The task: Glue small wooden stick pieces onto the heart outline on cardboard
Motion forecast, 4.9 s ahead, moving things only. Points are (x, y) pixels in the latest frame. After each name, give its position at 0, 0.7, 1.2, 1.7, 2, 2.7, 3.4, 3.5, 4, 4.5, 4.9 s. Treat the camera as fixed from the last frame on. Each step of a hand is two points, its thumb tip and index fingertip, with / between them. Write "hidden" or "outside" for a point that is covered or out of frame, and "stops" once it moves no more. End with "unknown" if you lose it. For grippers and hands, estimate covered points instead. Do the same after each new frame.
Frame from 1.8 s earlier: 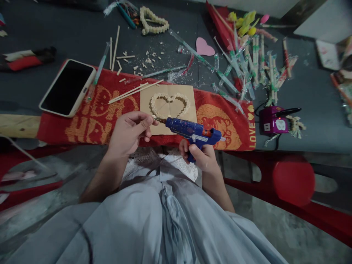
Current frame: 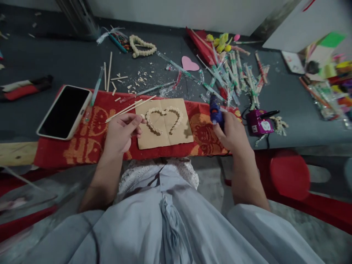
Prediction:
blue hot glue gun: (216, 111) (201, 116) stops
small cluster of wooden stick pieces: (142, 117) (140, 120) (140, 122) (137, 121) (130, 115) (131, 115) (140, 123) (141, 123) (141, 122) (142, 123) (144, 125)
short wooden stick piece: hidden hidden hidden (148, 74) (132, 98) (139, 114) (147, 118) (147, 119) (147, 120) (146, 123) (146, 123)
left hand: (146, 115)/(141, 121) (143, 119)/(140, 125) (141, 121)/(141, 126) (138, 118)/(138, 125) (129, 113)/(131, 120) (132, 114)/(131, 119) (140, 123)/(140, 123) (140, 124)/(142, 123) (141, 122)/(141, 124) (143, 121)/(141, 125) (144, 123)/(142, 125)
right hand: (213, 124)/(214, 117) (169, 83)/(171, 87) (153, 77)/(154, 77) (149, 77)/(148, 79) (127, 98)/(135, 103) (138, 116)/(139, 118) (154, 118)/(150, 119) (154, 118)/(150, 120) (151, 120)/(149, 122) (150, 123)/(149, 119) (150, 123)/(148, 119)

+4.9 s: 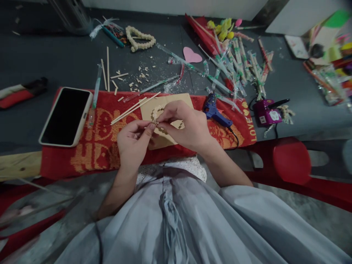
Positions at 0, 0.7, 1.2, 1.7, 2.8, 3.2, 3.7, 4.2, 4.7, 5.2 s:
small cluster of wooden stick pieces: (154, 125) (154, 124) (155, 126) (153, 127) (154, 128) (155, 128) (145, 120) (148, 121) (149, 122) (129, 115)
short wooden stick piece: (156, 123) (157, 124) (157, 126) (155, 128) hidden hidden (146, 120) (149, 121) (150, 123) hidden
left hand: (156, 123)/(151, 125) (156, 123)/(152, 127) (156, 124)/(151, 128) (152, 130)/(151, 123) (155, 129)/(152, 125) (157, 129)/(153, 126) (148, 116)/(147, 123) (150, 119)/(148, 121) (149, 119)/(148, 123) (131, 111)/(128, 118)
right hand: (160, 122)/(158, 118) (160, 121)/(158, 126) (159, 125)/(158, 128) (157, 129)/(157, 131) (158, 129)/(153, 128) (157, 131)/(156, 128) (158, 125)/(164, 127) (146, 127)/(149, 125) (149, 126)/(150, 129) (176, 115)/(179, 121)

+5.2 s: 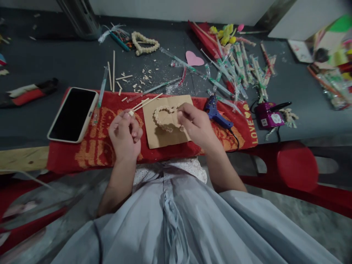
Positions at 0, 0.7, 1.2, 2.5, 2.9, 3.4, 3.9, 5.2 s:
blue hot glue gun: (215, 112) (215, 112) (214, 111) (201, 124) (185, 126) (183, 125) (183, 125) (217, 109)
small cluster of wooden stick pieces: (131, 113) (132, 109) (143, 113) (148, 121) (142, 119) (145, 117) (145, 118) (143, 114)
left hand: (134, 109)/(130, 116) (133, 109)/(131, 110) (144, 117)/(141, 114) (148, 121)/(146, 119) (145, 116)/(142, 117) (147, 118)/(144, 116) (148, 119)/(142, 116) (147, 114)/(142, 112)
right hand: (176, 114)/(179, 120) (202, 129)/(202, 128) (212, 119)/(218, 111) (191, 137)/(187, 140) (178, 141)/(175, 143) (176, 139)/(175, 143) (177, 138)/(182, 147) (210, 121)/(211, 114)

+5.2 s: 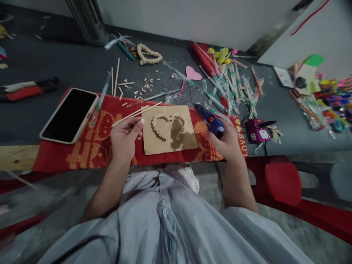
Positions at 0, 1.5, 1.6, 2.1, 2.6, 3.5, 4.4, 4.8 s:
blue hot glue gun: (212, 122) hidden hidden hidden hidden (203, 119) stops
small cluster of wooden stick pieces: (142, 120) (149, 125) (148, 126) (149, 125) (144, 123) stops
short wooden stick piece: hidden hidden hidden hidden (141, 97) (143, 116) (151, 123) (146, 125)
left hand: (147, 121)/(141, 119) (150, 129)/(149, 126) (149, 129)/(150, 126) (149, 128)/(150, 126) (144, 125)/(145, 123) (142, 128)/(140, 123) (143, 127)/(142, 124) (145, 128)/(142, 123)
right hand: (205, 132)/(207, 126) (142, 96)/(140, 99) (142, 96)/(140, 99) (141, 96)/(141, 100) (147, 97)/(140, 94) (141, 116)/(149, 108) (150, 124)/(162, 119) (147, 127)/(157, 124)

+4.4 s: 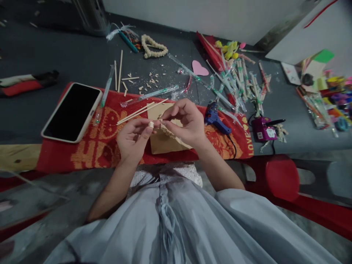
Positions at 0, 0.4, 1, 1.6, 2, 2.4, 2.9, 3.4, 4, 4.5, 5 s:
small cluster of wooden stick pieces: (151, 124) (153, 123) (156, 125) (158, 127) (159, 127) (158, 128) (152, 122) (139, 116) (136, 114) (136, 115) (139, 115)
left hand: (153, 126)/(150, 122) (154, 126)/(150, 121) (155, 128)/(155, 121) (157, 129)/(157, 123) (160, 128)/(156, 125) (161, 130)/(157, 126) (153, 122)/(150, 121) (136, 116)/(141, 116) (136, 114)/(137, 115) (138, 113)/(137, 116) (140, 113)/(139, 116)
right hand: (162, 122)/(173, 117) (158, 126)/(167, 122) (158, 128)/(159, 127) (161, 126)/(159, 128) (160, 129)/(159, 124) (161, 132)/(158, 130) (162, 123)/(170, 120) (153, 113)/(152, 117) (145, 112)/(142, 111) (156, 99)/(154, 105) (200, 91)/(199, 94)

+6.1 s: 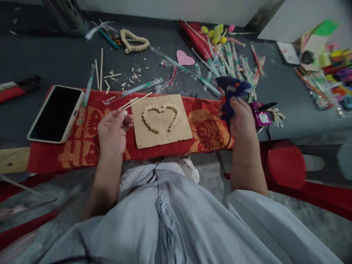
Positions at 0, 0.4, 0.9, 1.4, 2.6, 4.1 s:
blue hot glue gun: (232, 91) (216, 104) (174, 128) (172, 130) (172, 130) (230, 97)
small cluster of wooden stick pieces: (125, 112) (129, 114) (135, 121) (134, 122) (133, 122) (126, 116)
left hand: (125, 110)/(123, 113) (128, 113)/(127, 113) (133, 122)/(135, 117) (132, 123)/(134, 118) (133, 122)/(134, 117) (126, 115)/(127, 113)
right hand: (228, 99)/(217, 101) (207, 111)/(208, 121) (173, 140)/(169, 143) (169, 142)/(165, 146) (168, 143)/(169, 150) (221, 106)/(220, 105)

